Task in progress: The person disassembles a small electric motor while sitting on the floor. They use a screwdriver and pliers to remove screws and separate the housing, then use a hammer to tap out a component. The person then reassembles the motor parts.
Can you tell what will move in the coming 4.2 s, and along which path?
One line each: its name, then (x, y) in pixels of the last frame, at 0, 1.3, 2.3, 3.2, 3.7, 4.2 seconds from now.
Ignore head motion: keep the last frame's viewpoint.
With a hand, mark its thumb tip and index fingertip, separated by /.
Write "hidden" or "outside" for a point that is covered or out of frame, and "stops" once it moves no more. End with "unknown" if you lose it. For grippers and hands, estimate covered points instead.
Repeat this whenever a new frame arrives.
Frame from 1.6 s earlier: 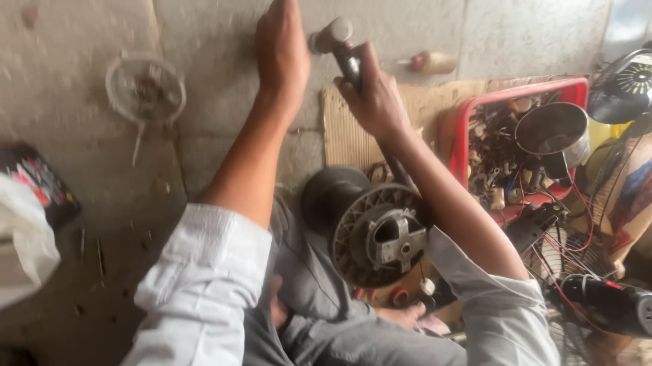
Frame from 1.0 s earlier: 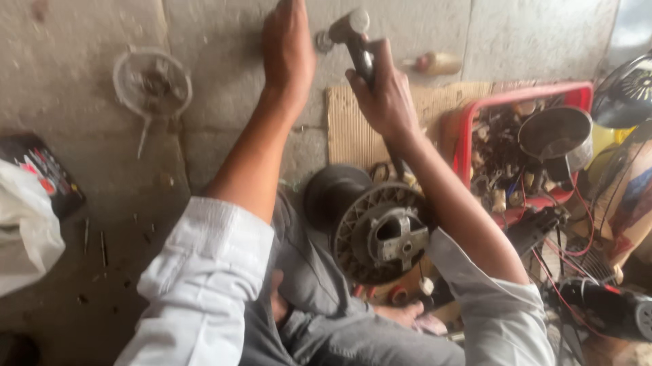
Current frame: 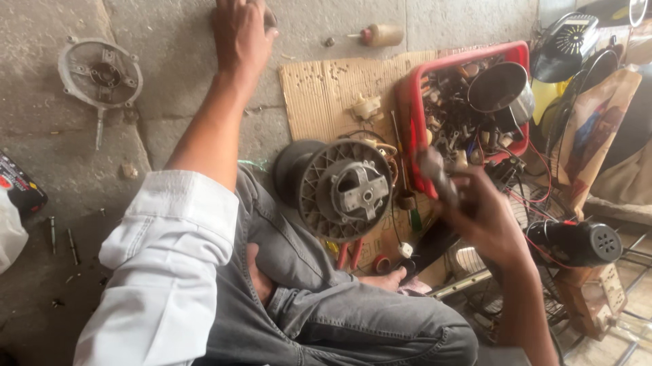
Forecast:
metal-handled hammer: (453, 201) (364, 252) (371, 252) (378, 263) stops
motor rotor with steel shaft: (405, 199) (405, 199) (405, 199) (405, 199) (402, 204) (427, 225)
dark metal ring: (268, 19) (223, 4) (58, 319) hidden hidden hidden
left hand: (276, 27)/(259, 0) (250, 5)/outside (79, 292)/(66, 286) unknown
right hand: (442, 202)/(451, 174) (368, 262)/(363, 243) (370, 255)/(370, 237) (451, 231)/(455, 224) (396, 217)/(409, 209) (418, 230)/(430, 227)

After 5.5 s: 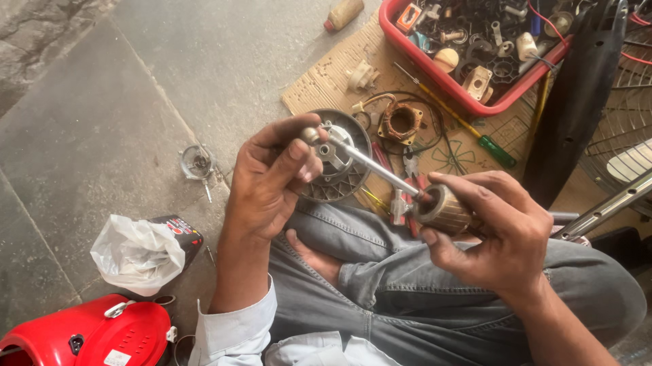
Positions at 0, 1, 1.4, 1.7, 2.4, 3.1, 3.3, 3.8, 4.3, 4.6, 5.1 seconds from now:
motor rotor with steel shaft: (440, 207) (431, 200) (417, 191) (404, 184) (399, 194) (385, 240) (368, 243) (310, 245) (338, 240) (338, 257) (333, 262)
dark metal ring: hidden hidden hidden hidden hidden hidden hidden hidden hidden (260, 290) (233, 276)
small metal bushing: (310, 134) (397, 188) (406, 171) (407, 178) (415, 197) hidden hidden hidden hidden hidden hidden
left hand: (300, 146)/(312, 122) (402, 206)/(400, 169) (443, 230)/(429, 176) (421, 210)/(406, 163) (418, 220)/(399, 172) (402, 260)/(397, 221) (380, 267)/(373, 227) (330, 263)/(327, 227) (345, 270)/(326, 232) (274, 295)/(265, 273) (236, 283)/(230, 259)
right hand: (431, 221)/(441, 173) (419, 226)/(444, 176) (447, 206)/(442, 179) (406, 200)/(429, 163) (409, 208)/(425, 186) (481, 139)/(485, 128) (455, 149)/(464, 143) (431, 149)/(447, 139) (350, 244)/(343, 215) (334, 272)/(345, 246) (330, 271)/(342, 234)

